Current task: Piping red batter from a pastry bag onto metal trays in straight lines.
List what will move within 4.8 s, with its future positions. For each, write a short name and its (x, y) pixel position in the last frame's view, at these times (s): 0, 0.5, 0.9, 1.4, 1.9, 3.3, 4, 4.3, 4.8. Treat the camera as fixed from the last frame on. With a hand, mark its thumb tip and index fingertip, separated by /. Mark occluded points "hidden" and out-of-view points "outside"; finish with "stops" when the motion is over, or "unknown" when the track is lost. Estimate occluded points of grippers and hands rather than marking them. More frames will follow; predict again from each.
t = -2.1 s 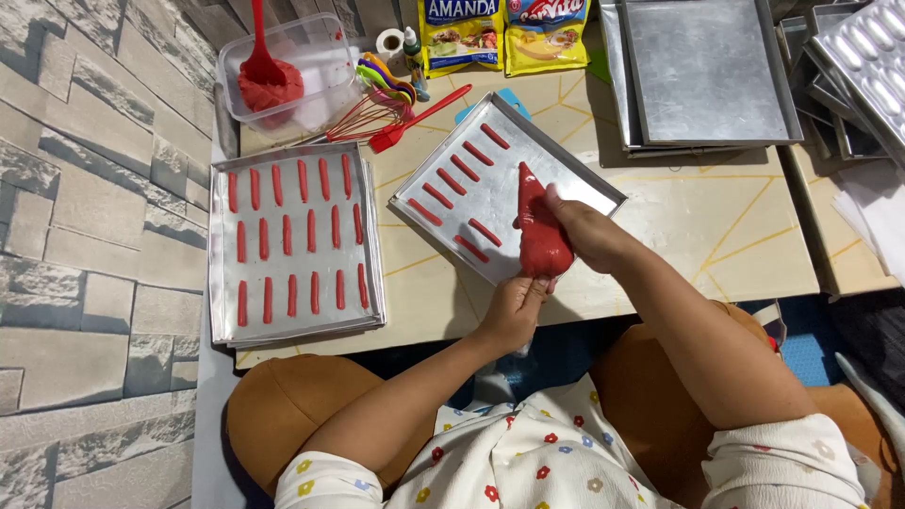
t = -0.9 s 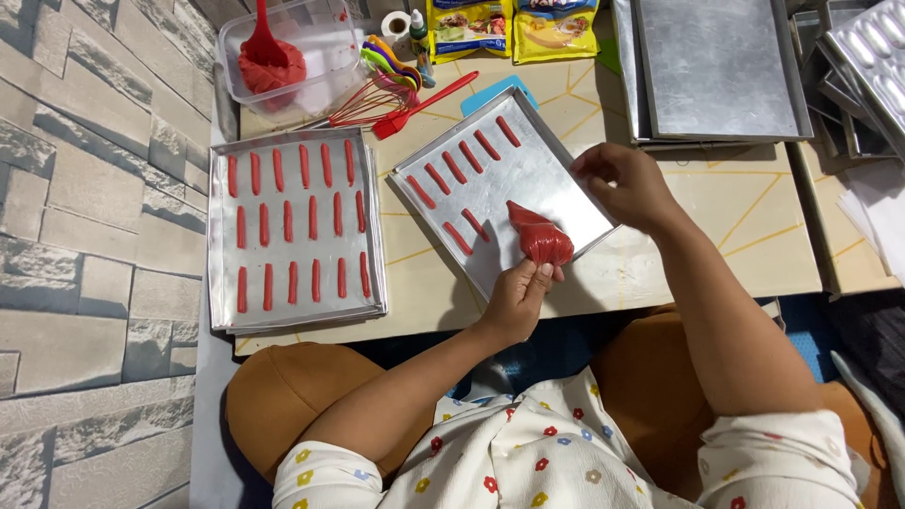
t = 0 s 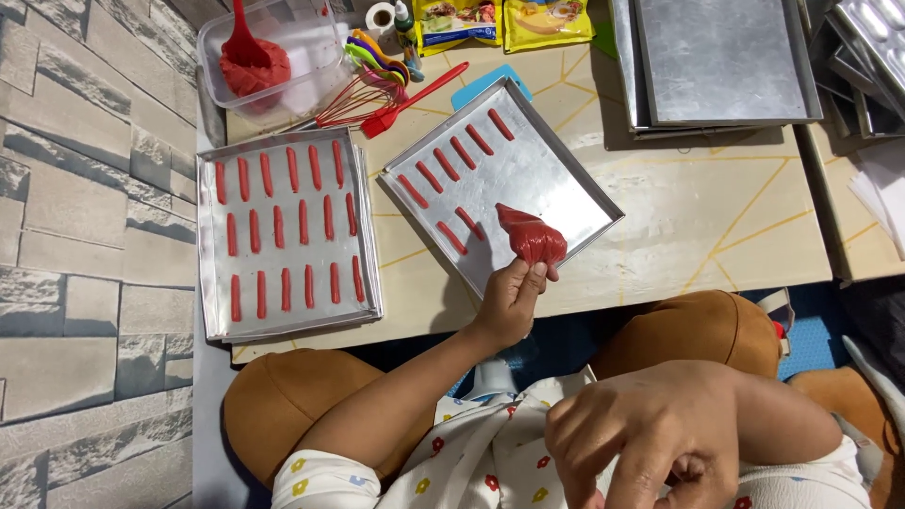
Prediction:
right hand: outside outside outside (621, 310)/(598, 310) (531, 198)/(501, 231) (491, 205)/(499, 223) (494, 204)/(503, 224) (497, 208)/(504, 225) (503, 214)/(507, 226)

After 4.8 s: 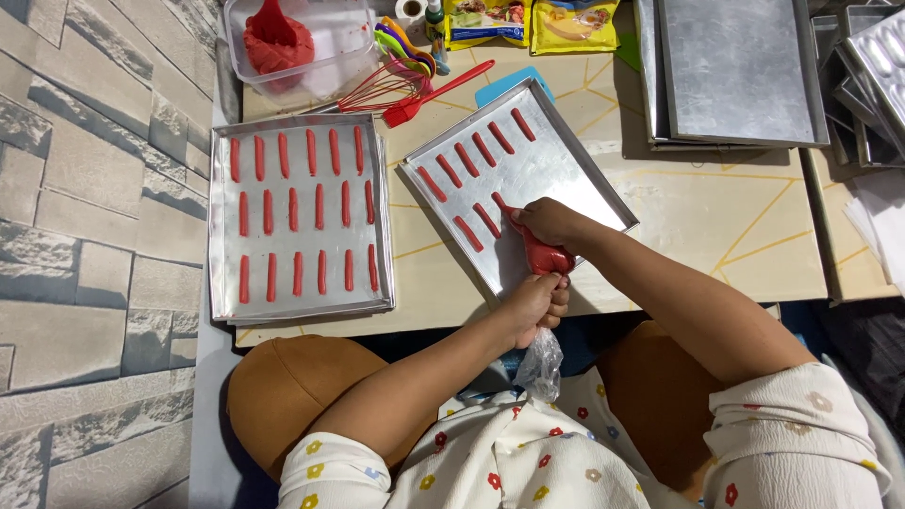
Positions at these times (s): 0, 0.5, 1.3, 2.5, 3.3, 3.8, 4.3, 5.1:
piping bag of red batter: (547, 254) (553, 261) (558, 268) (558, 246) (553, 243) (555, 237) stops
left hand: (560, 280)/(564, 283) (566, 286)/(568, 290) (572, 293)/(574, 298) (568, 284)/(572, 292) (565, 280)/(559, 287) (566, 268)/(566, 278) (568, 267)/(569, 268) (567, 263)/(565, 261)
right hand: (518, 213)/(520, 225) (524, 221)/(526, 229) (531, 230)/(532, 239) (528, 227)/(537, 229) (529, 210)/(533, 225) (534, 190)/(531, 203) (530, 188)/(531, 210) (523, 186)/(529, 208)

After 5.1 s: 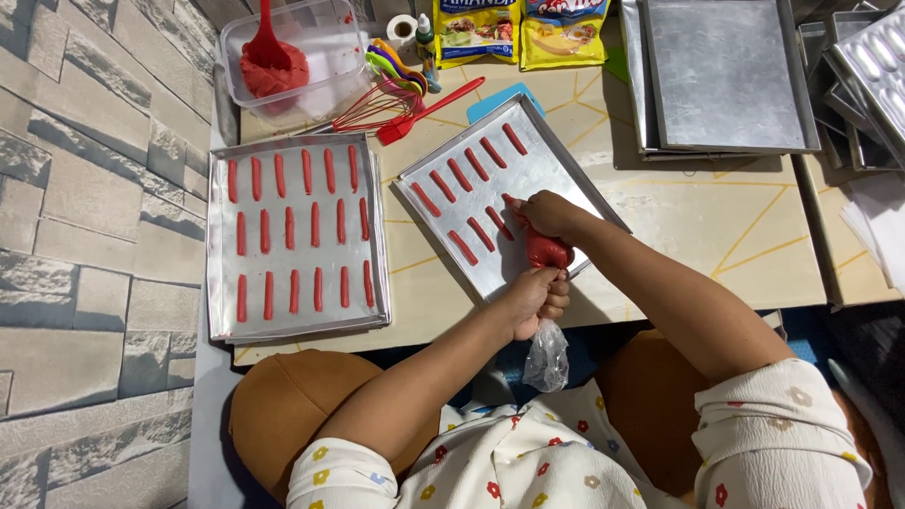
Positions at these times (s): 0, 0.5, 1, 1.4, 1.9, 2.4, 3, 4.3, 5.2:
piping bag of red batter: (547, 249) (551, 254) (557, 264) (561, 269) (564, 275) (572, 279) (553, 246) (552, 251) (554, 257)
left hand: (562, 276)/(561, 274) (566, 284)/(566, 282) (572, 293)/(574, 290) (576, 300)/(578, 299) (580, 306)/(581, 306) (587, 314)/(590, 315) (564, 281)/(559, 297) (559, 289)/(566, 297) (564, 297)/(568, 301)
right hand: (517, 200)/(524, 222) (520, 206)/(528, 227) (527, 214)/(533, 234) (532, 223)/(536, 240) (536, 229)/(539, 248) (546, 239)/(547, 254) (519, 245)/(528, 218) (533, 214)/(531, 226) (533, 203)/(528, 225)

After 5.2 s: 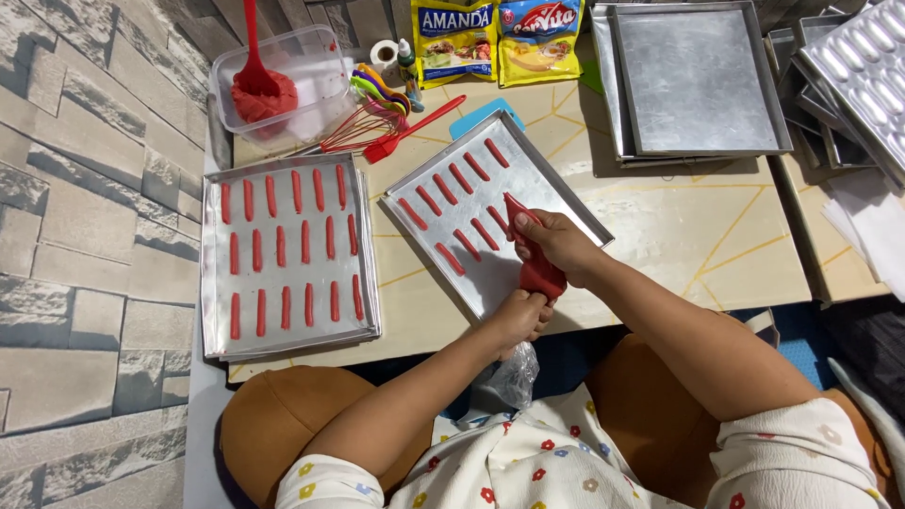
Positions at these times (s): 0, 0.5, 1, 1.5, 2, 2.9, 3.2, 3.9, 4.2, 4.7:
piping bag of red batter: (539, 264) (546, 255) (550, 254) (539, 252) (539, 255) (534, 259) (535, 260) (541, 267) (544, 273) (551, 279)
metal baking tray with two rows of red strips: (495, 219) (494, 219) (479, 228) stops
left hand: (552, 304)/(555, 307) (550, 297)/(550, 317) (553, 296)/(553, 321) (552, 289)/(551, 309) (550, 287)/(555, 290) (544, 286)/(549, 285) (545, 287)/(549, 287) (552, 294)/(556, 294) (555, 299)/(560, 298) (558, 307)/(565, 307)
right hand: (514, 212)/(511, 234) (555, 164)/(532, 197) (559, 217)/(552, 195) (536, 187)/(502, 228) (514, 213)/(513, 224) (508, 213)/(513, 228) (508, 214)/(512, 230) (515, 222)/(518, 237) (519, 228)/(519, 241) (525, 235)/(525, 245)

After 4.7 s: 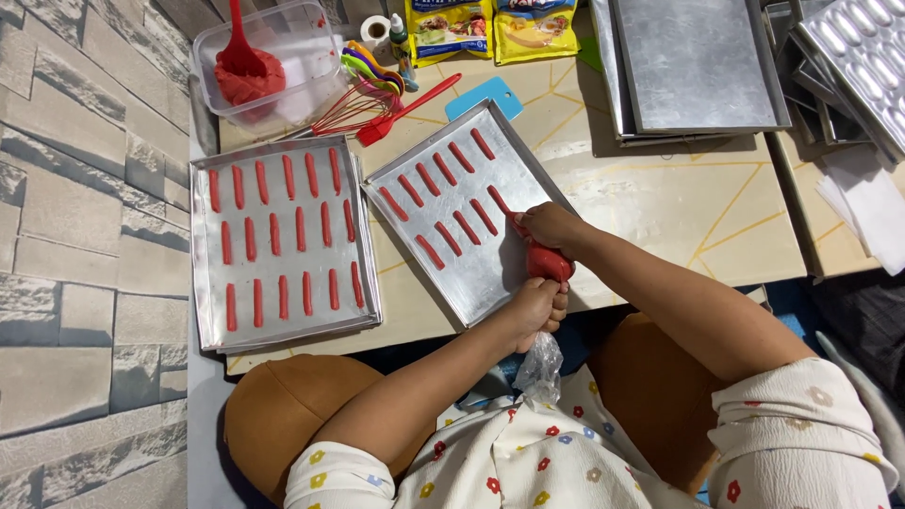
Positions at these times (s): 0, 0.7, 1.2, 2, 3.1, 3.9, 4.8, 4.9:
piping bag of red batter: (549, 260) (553, 264) (557, 248) (542, 243) (550, 246) (539, 230) (541, 233) (544, 235)
left hand: (557, 288)/(563, 288) (565, 291)/(571, 293) (567, 284)/(574, 293) (551, 276)/(562, 286) (554, 282)/(555, 301) (546, 265)/(556, 276) stops
right hand: (522, 216)/(522, 227) (526, 225)/(523, 237) (530, 215)/(529, 212) (514, 217)/(521, 223) (530, 191)/(520, 208) (531, 198)/(516, 200) (532, 188)/(523, 199) (529, 184)/(524, 206)

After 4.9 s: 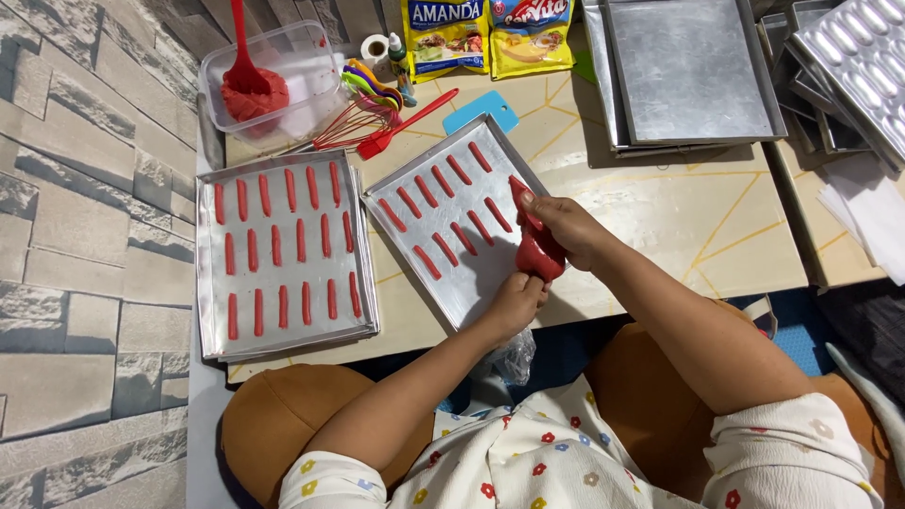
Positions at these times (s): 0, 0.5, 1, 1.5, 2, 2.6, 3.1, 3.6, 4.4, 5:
piping bag of red batter: (539, 247) (540, 250) (553, 244) (552, 244) (552, 240) (555, 244) (559, 252) (564, 260) (572, 267) (559, 235)
metal baking tray with two rows of red strips: (474, 225) (474, 225) (474, 225) (474, 225) (474, 225) (474, 225) (474, 225) (474, 225) (474, 225) (505, 236)
left hand: (547, 281)/(548, 303) (549, 281)/(545, 303) (562, 277)/(566, 283) (565, 272)/(568, 274) (566, 267)/(566, 265) (570, 273)/(568, 271) (576, 281)/(574, 278) (581, 289)/(582, 286) (589, 299)/(593, 297) (557, 276)/(564, 291)
right hand: (523, 197)/(518, 219) (519, 205)/(517, 220) (531, 192)/(526, 211) (530, 199)/(534, 216) (524, 195)/(532, 211) (520, 199)/(534, 213) (529, 207)/(538, 218) (534, 216)/(541, 222) (547, 227)/(550, 243) (573, 163)/(560, 201)

